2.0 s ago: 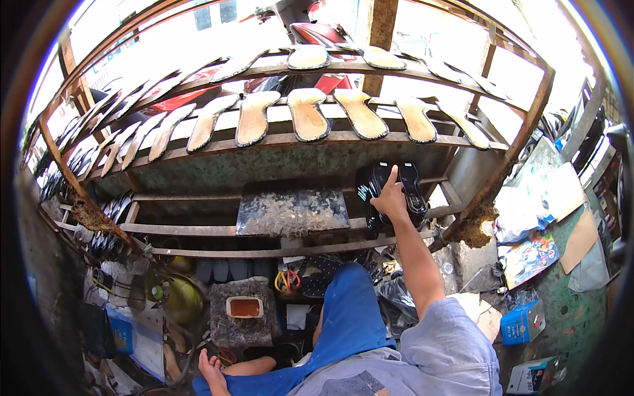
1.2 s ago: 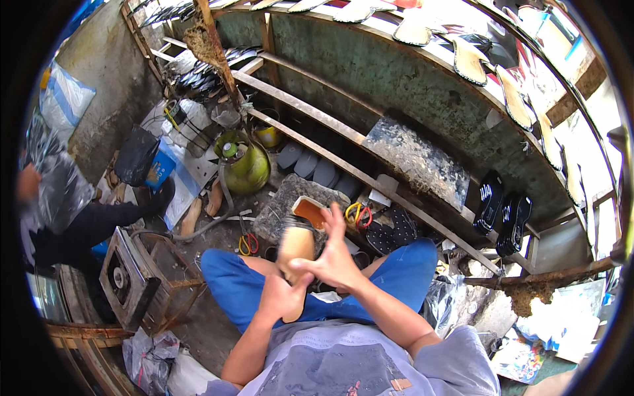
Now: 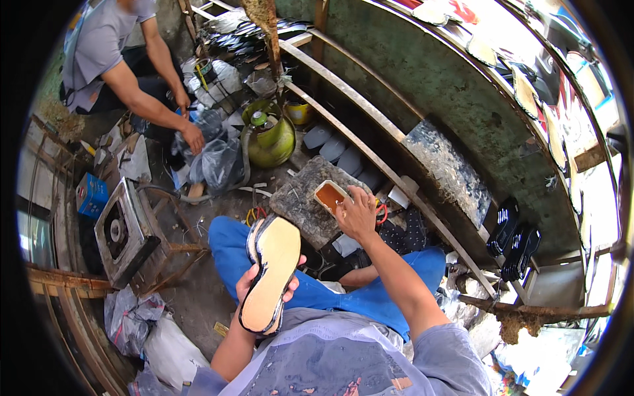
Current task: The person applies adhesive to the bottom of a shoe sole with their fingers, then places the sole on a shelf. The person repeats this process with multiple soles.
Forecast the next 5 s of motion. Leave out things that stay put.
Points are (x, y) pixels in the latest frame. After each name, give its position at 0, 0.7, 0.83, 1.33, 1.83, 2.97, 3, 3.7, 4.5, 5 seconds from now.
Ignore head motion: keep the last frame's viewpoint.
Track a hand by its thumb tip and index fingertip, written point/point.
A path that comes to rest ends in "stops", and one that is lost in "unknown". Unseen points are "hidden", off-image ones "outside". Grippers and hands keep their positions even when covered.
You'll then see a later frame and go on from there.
stack of tan, black-edged soles: (266, 275) (279, 276) (279, 278) (281, 277) (283, 274) (273, 263) (270, 262) (267, 274) stops
tan shoe sole: (271, 275) (291, 281) (291, 282) (292, 281) (292, 278) (279, 264) (275, 263) (273, 272) stops
left hand: (253, 264)/(293, 250) (271, 283)/(311, 279) (272, 285)/(312, 279) (273, 284)/(314, 285) (269, 273)/(314, 274) (265, 247)/(293, 238) (261, 247)/(290, 239) (251, 261)/(298, 250) (245, 259)/(299, 247) (252, 260)/(297, 244)
right hand: (340, 206)/(346, 206) (313, 261)/(298, 238) (320, 258)/(303, 237) (320, 253)/(302, 236) (321, 274)/(295, 268) (298, 290)/(285, 283) (306, 267)/(296, 259) (344, 206)/(348, 204) (320, 274)/(302, 255) (318, 292)/(293, 277)

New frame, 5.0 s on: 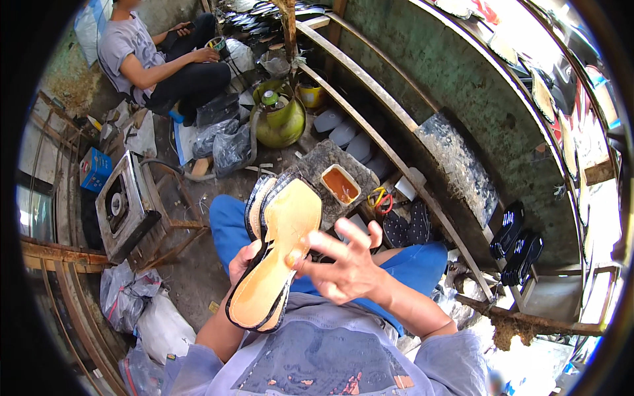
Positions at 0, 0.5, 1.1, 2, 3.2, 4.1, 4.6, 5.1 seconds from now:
stack of tan, black-edged soles: (271, 252) (274, 252) (279, 248) (269, 218) (262, 254) (275, 255) (280, 258) (282, 256)
tan shoe sole: (277, 253) (282, 252) (287, 248) (285, 217) (419, 108) stops
tan shoe sole: hidden hidden hidden hidden (266, 254) (281, 253) (290, 258) (292, 257)
left hand: (253, 239)/(300, 226) (256, 240)/(305, 233) (273, 229)/(306, 222) (266, 215)/(280, 199) (246, 240)/(282, 226) (255, 250)/(301, 248) (263, 262)/(309, 247) (264, 259)/(310, 263)
right hand: (318, 277)/(293, 260) (333, 237)/(316, 220) (306, 289)/(280, 282) (281, 264)/(318, 208) (344, 199)/(345, 192) (348, 217)/(333, 207) (318, 230)/(301, 207) (315, 226)/(295, 211)

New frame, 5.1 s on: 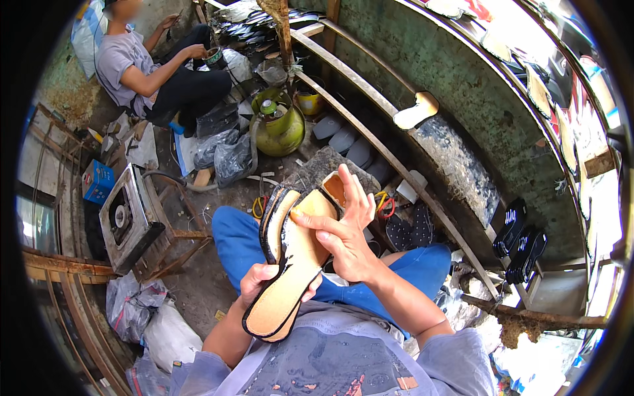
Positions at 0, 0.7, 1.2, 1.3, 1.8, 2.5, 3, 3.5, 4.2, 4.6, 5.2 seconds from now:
stack of tan, black-edged soles: (284, 264) (289, 257) (290, 257) (289, 257) (285, 257) (281, 258) (264, 274) (271, 269) (282, 263) (282, 264) (286, 260)
tan shoe sole: (294, 264) (296, 257) (297, 257) (295, 256) (291, 255) (288, 256) (268, 271) (275, 267) (288, 262) (287, 263) (292, 259)
left hand: (267, 267)/(312, 270) (272, 254)/(307, 249) (281, 249)/(314, 241) (279, 250)/(313, 241) (273, 245)/(307, 235) (267, 248)/(301, 243) (243, 262)/(286, 247) (255, 256)/(299, 244) (257, 252)/(308, 242) (261, 254)/(301, 238) (272, 250)/(310, 228)
right hand: (316, 234)/(296, 220) (315, 277)/(296, 268) (305, 290)/(284, 284) (300, 300)/(278, 293) (299, 288)/(280, 281) (311, 267)/(293, 254) (348, 201)/(346, 196) (351, 200)/(357, 199) (338, 261)/(321, 242) (334, 267)/(313, 251) (343, 243)/(327, 227)

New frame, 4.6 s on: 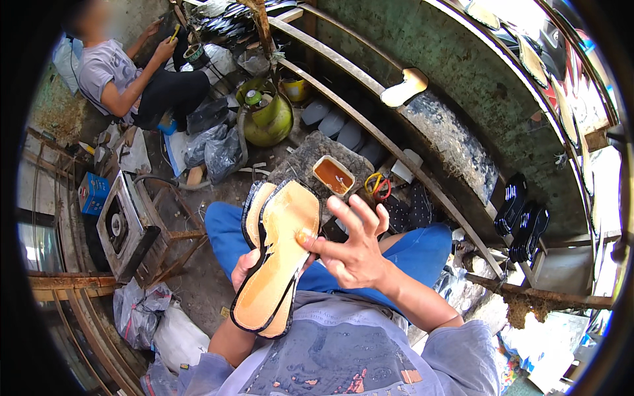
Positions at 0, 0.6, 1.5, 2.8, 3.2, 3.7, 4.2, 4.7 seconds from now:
stack of tan, black-edged soles: (273, 257) (276, 253) (277, 248) (280, 250) (281, 249) (286, 250) (265, 235) (240, 210)
tan shoe sole: (278, 255) (282, 251) (282, 245) (287, 248) (288, 248) (292, 249) (276, 236) (263, 199)
left hand: (250, 249)/(291, 229) (260, 244)/(300, 218) (265, 232)/(303, 211) (269, 239)/(300, 221) (271, 236)/(304, 218) (268, 240)/(306, 225) (259, 228)/(286, 209) (229, 201)/(243, 183)
right hand: (327, 257)/(304, 241) (334, 231)/(316, 215) (317, 270)/(293, 261) (301, 260)/(293, 244) (304, 277)/(285, 260) (315, 257)/(294, 246) (282, 253)/(293, 206) (273, 238)/(288, 182)

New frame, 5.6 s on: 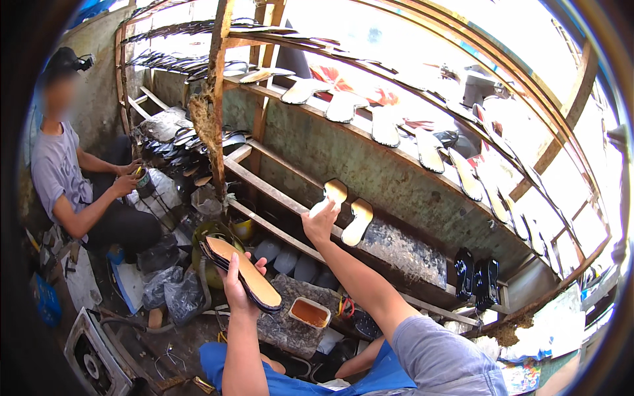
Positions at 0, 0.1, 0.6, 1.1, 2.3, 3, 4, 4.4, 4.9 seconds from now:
stack of tan, black-edged soles: (244, 274) (247, 273) (248, 277) (245, 282) (247, 284) (307, 363) outside outside outside
left hand: (231, 254)/(238, 251) (234, 252)/(240, 249) (237, 257)/(244, 250) (231, 262)/(246, 254) (241, 265)/(249, 258) (317, 363)/(312, 341) outside/(311, 372) outside/(329, 370) outside/(341, 378)
right hand: (306, 213)/(331, 196) (307, 213)/(331, 196) (307, 216)/(331, 199) (308, 218)/(332, 200) (330, 250)/(354, 228) (323, 321)/(324, 305) (319, 324)/(324, 319) (366, 339)/(348, 339) (343, 375)/(326, 362)

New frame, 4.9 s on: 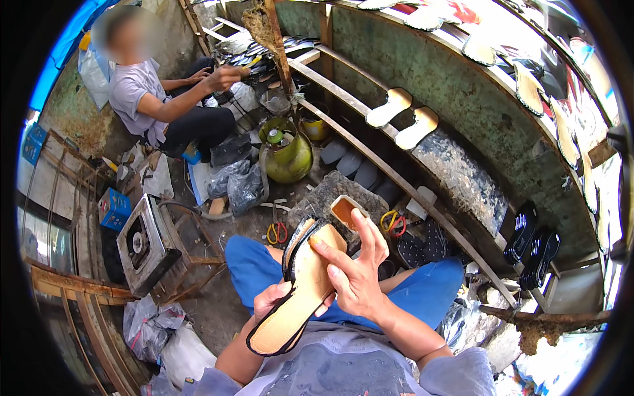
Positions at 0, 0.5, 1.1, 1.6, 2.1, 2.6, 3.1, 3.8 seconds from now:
stack of tan, black-edged soles: (300, 289) (307, 287) (301, 285) (306, 284) (308, 285) (302, 281) (284, 297) (283, 286)
left hand: (281, 286)/(326, 277) (291, 283)/(335, 284) (276, 270)/(333, 262) (281, 259)/(327, 250) (299, 263)/(334, 257) (289, 265)/(311, 268) (267, 280)/(302, 266) (263, 271)/(303, 249)
right hand: (326, 273)/(313, 250) (338, 256)/(326, 238) (331, 266)/(307, 256) (334, 292)/(312, 285) (313, 311)/(293, 307) (302, 317)/(286, 312) (352, 222)/(353, 221) (364, 243)/(350, 240)

